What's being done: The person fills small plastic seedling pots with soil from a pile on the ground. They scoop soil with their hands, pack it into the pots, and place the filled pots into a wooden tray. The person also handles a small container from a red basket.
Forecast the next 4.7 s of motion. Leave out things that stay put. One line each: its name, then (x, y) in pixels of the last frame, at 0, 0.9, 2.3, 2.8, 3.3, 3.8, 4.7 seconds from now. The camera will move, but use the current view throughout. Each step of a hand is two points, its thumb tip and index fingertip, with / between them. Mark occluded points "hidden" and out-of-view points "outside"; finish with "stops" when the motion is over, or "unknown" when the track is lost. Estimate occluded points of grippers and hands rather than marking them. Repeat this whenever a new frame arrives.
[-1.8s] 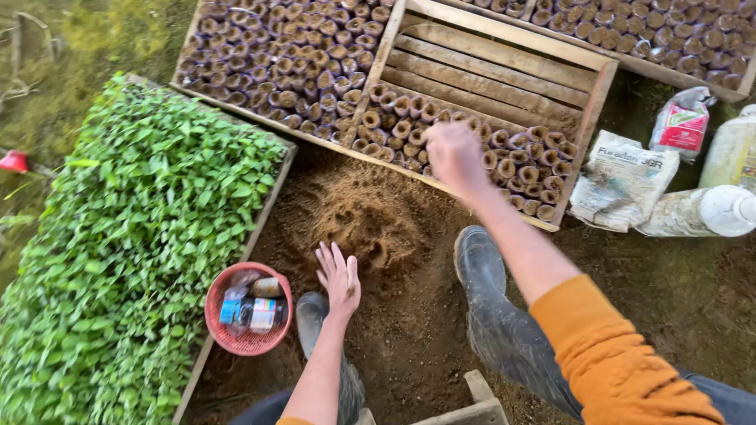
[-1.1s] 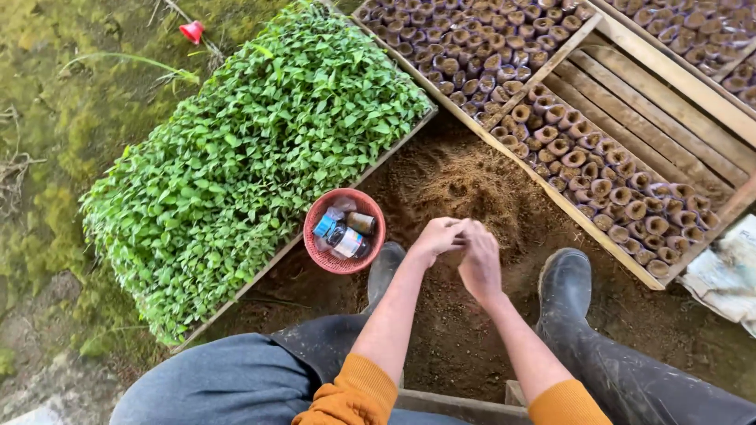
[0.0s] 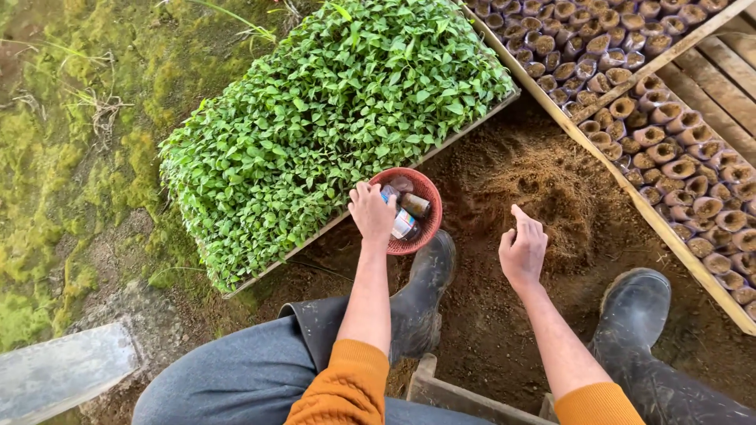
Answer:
small clear plastic seedling bag: hidden (503, 193) (550, 200) (544, 210) (542, 207) (546, 216) (546, 216)
left hand: (393, 199)/(380, 189) (497, 190)/(497, 191) (533, 177)/(544, 180) (549, 182)/(559, 178) (558, 219)/(560, 190) (547, 216)/(552, 185) (554, 226)/(556, 192)
right hand: (513, 233)/(511, 208) (497, 194)/(499, 182) (563, 202)/(560, 201) (551, 208)/(551, 205) (556, 208)/(552, 209) (560, 204)/(557, 206) (560, 202)/(554, 206)

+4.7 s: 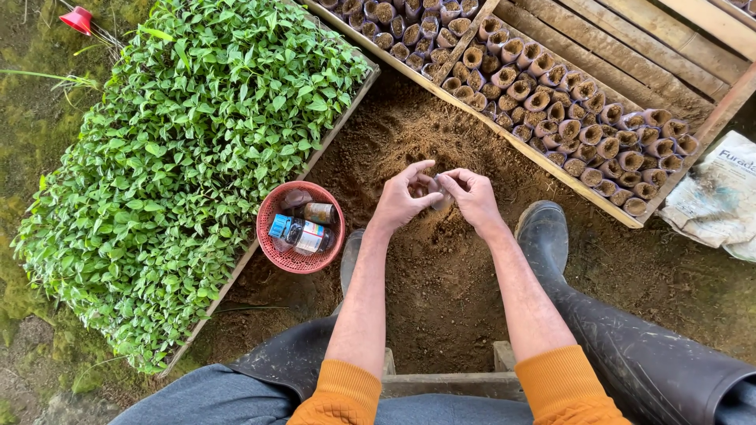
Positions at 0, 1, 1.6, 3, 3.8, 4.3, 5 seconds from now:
small clear plastic seedling bag: (433, 191) (440, 194) (435, 194) (427, 178) (422, 193) (419, 201) (413, 198)
left hand: (443, 198)/(436, 164) (411, 161)/(422, 158) (410, 160)/(420, 154) (423, 179)/(416, 158) (385, 199)/(379, 167) (437, 231)/(433, 220) (431, 225)/(424, 218)
right hand: (439, 174)/(436, 179) (441, 176)/(440, 176) (438, 176)/(437, 178) (434, 181)/(435, 164) (401, 214)/(394, 183) (431, 182)/(431, 171) (449, 190)/(447, 182)

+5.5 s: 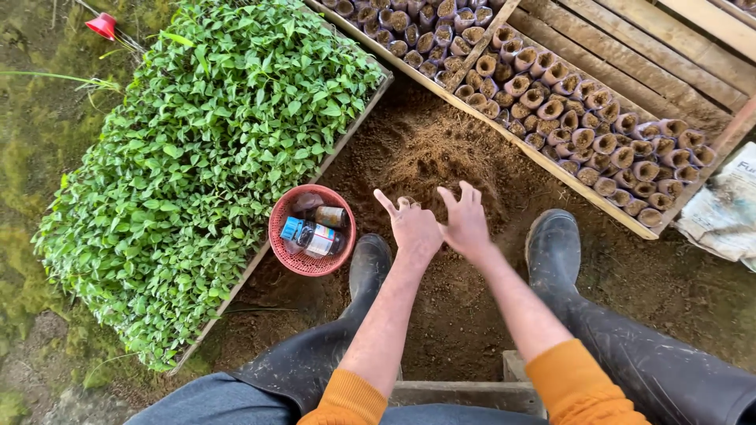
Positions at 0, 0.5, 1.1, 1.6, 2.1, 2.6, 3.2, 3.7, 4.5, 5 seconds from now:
small clear plastic seedling bag: (409, 205) (433, 203) (422, 205) (423, 201) (436, 202) (429, 199) (429, 203) (430, 203) (427, 201) (421, 196)
left hand: (432, 228)/(421, 224) (448, 231)/(448, 217) (436, 231)/(438, 230) (435, 221)/(436, 218) (445, 224)/(446, 222) (440, 223)/(444, 223) (442, 224)/(445, 224) (444, 229)/(444, 223) (442, 224)/(444, 222) (436, 218)/(437, 220)
right hand: (437, 221)/(442, 189) (446, 211)/(440, 183) (458, 206)/(460, 201) (443, 229)/(437, 194) (447, 201)/(442, 181) (457, 219)/(459, 204) (457, 203)/(456, 174) (454, 191)/(455, 182) (455, 191)/(459, 184) (438, 220)/(453, 192)

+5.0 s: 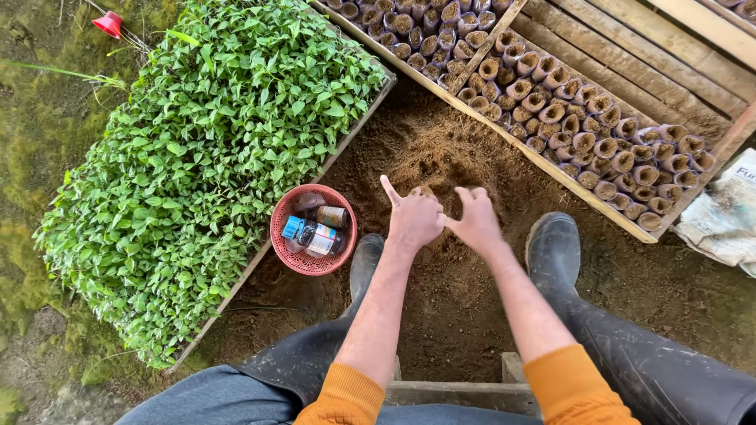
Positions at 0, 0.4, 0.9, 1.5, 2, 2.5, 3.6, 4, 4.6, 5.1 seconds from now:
small clear plastic seedling bag: (423, 195) (438, 203) (431, 199) (429, 201) (433, 199) (440, 200) (431, 202) (434, 198) (441, 199) (434, 200)
left hand: (437, 217)/(438, 219) (449, 229)/(449, 223) (445, 225)/(441, 218) (442, 228)/(439, 223) (449, 224)/(443, 225) (450, 229)/(449, 223) (443, 229)/(441, 221) (450, 224)/(444, 221) (451, 221)/(451, 209) (419, 200)/(423, 198)
right hand: (439, 219)/(454, 191) (455, 194)/(455, 184) (461, 200)/(441, 191) (462, 183)/(462, 175) (455, 223)/(455, 200) (461, 203)/(451, 190) (454, 185)/(452, 174) (456, 224)/(453, 189) (457, 205)/(443, 197) (445, 201)/(445, 200)

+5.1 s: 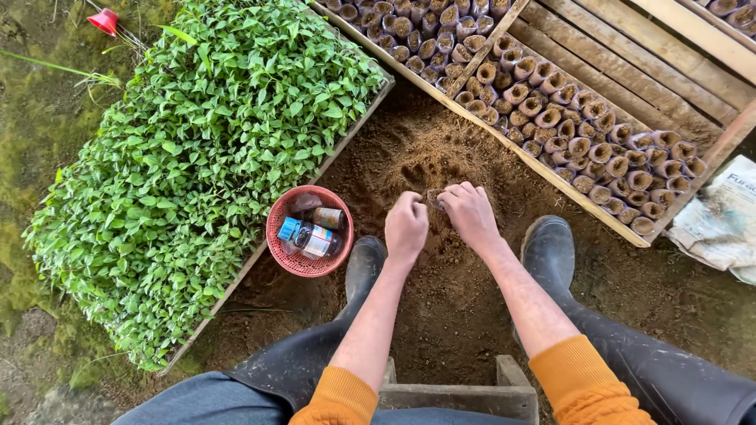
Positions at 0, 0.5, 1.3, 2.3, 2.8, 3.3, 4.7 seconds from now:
left hand: (416, 200)/(421, 199) (427, 180)/(441, 188) (417, 181)/(429, 192) (439, 185)/(430, 203) (441, 186)/(437, 202) (437, 185)/(447, 197) (432, 176)/(445, 186)
right hand: (442, 202)/(442, 200) (426, 206)/(427, 207) (435, 192)/(432, 185) (442, 200)/(435, 193) (448, 198)/(432, 185) (451, 203)/(427, 193) (463, 192)/(456, 164)

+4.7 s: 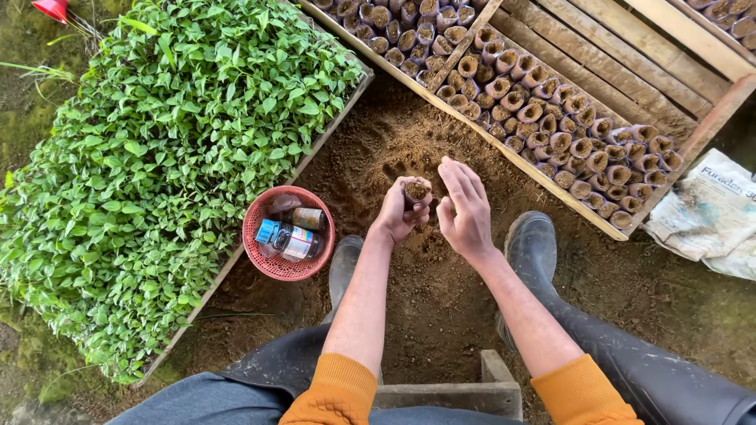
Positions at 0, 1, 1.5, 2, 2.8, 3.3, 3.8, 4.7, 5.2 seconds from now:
small clear plastic seedling bag: (415, 194) (416, 197) (416, 197) (398, 196) (414, 195) (417, 199) (411, 200) (394, 196) (420, 199)
left hand: (414, 176)/(428, 186) (420, 183)/(429, 194) (421, 184)/(432, 195) (399, 179)/(414, 189) (415, 181)/(430, 190) (422, 186)/(432, 200) (415, 187)/(421, 201) (394, 184)/(406, 193) (424, 185)/(431, 200)
right hand: (446, 194)/(439, 165) (447, 204)/(415, 187) (442, 205)/(415, 188) (447, 201)/(436, 173) (441, 202)/(441, 175) (438, 208)/(411, 192) (431, 212)/(403, 193) (415, 195)/(410, 188) (435, 203)/(416, 189)

